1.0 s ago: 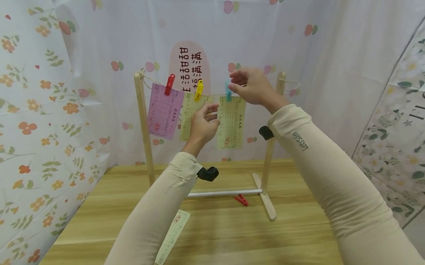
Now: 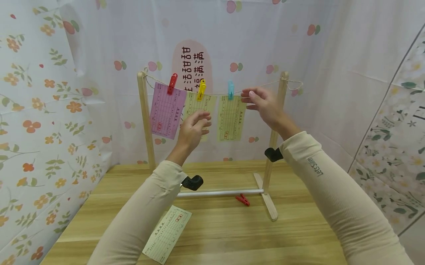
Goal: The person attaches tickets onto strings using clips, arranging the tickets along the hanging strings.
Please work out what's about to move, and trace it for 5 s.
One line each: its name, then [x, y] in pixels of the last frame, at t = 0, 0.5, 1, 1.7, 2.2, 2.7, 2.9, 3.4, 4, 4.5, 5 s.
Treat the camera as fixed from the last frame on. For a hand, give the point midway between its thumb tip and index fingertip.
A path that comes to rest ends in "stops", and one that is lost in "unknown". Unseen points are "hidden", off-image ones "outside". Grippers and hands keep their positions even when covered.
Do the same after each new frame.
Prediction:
pale yellow paper ticket: [167, 234] [167, 234] [167, 234] [167, 234] [167, 234] [167, 234] [167, 234] [167, 234] [181, 231] [181, 232] [177, 231]
left hand: [210, 116] [205, 127] [199, 136] [186, 163] [184, 184] [183, 203] [181, 212] [178, 222] stops
right hand: [248, 92] [249, 106] [249, 121] [249, 148] [246, 166] [246, 185] [244, 194] [244, 209] [245, 210] [244, 209] [242, 208]

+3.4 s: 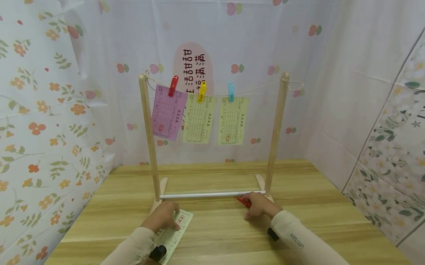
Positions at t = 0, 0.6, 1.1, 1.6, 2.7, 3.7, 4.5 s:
pale yellow paper ticket: [171, 236] [174, 235] [174, 235] [173, 234] [174, 231] [182, 223] [192, 212]
left hand: [180, 223] [180, 223] [180, 223] [179, 223] [183, 216] [189, 208] [196, 198]
right hand: [246, 211] [247, 212] [246, 211] [244, 209] [246, 209] [252, 208] [247, 198]

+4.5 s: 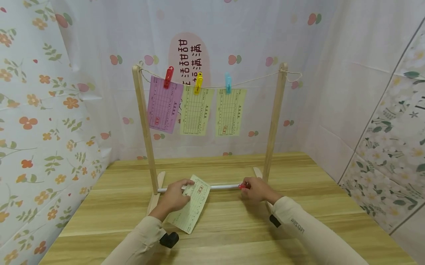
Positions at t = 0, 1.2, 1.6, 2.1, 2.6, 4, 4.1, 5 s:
pale yellow paper ticket: [190, 205] [209, 185] [213, 180] [218, 173] [221, 165] [231, 149] [231, 148] [240, 138]
red clip: [244, 187] [246, 179] [247, 174] [251, 168] [254, 161] [259, 145] [260, 143] [264, 129]
left hand: [194, 192] [209, 177] [212, 174] [217, 167] [220, 160] [231, 144] [232, 142] [240, 133]
right hand: [245, 191] [248, 183] [249, 178] [252, 171] [254, 163] [259, 140] [259, 138] [265, 122]

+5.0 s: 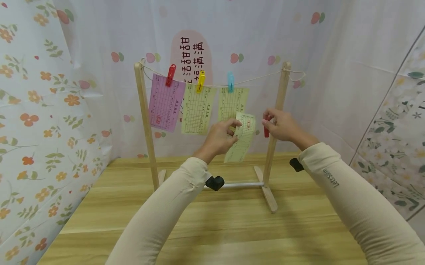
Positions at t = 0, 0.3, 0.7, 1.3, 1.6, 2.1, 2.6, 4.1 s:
pale yellow paper ticket: [242, 138] [245, 135] [249, 132] [256, 127] [258, 123] [260, 117] [261, 112] [265, 109]
red clip: [266, 129] [266, 122] [266, 114] [268, 105] [268, 99] [266, 86] [269, 74] [266, 77]
left hand: [242, 132] [245, 130] [248, 125] [251, 119] [252, 115] [254, 109] [255, 106] [256, 102]
right hand: [267, 121] [267, 115] [265, 106] [267, 95] [269, 88] [271, 79] [276, 67] [269, 68]

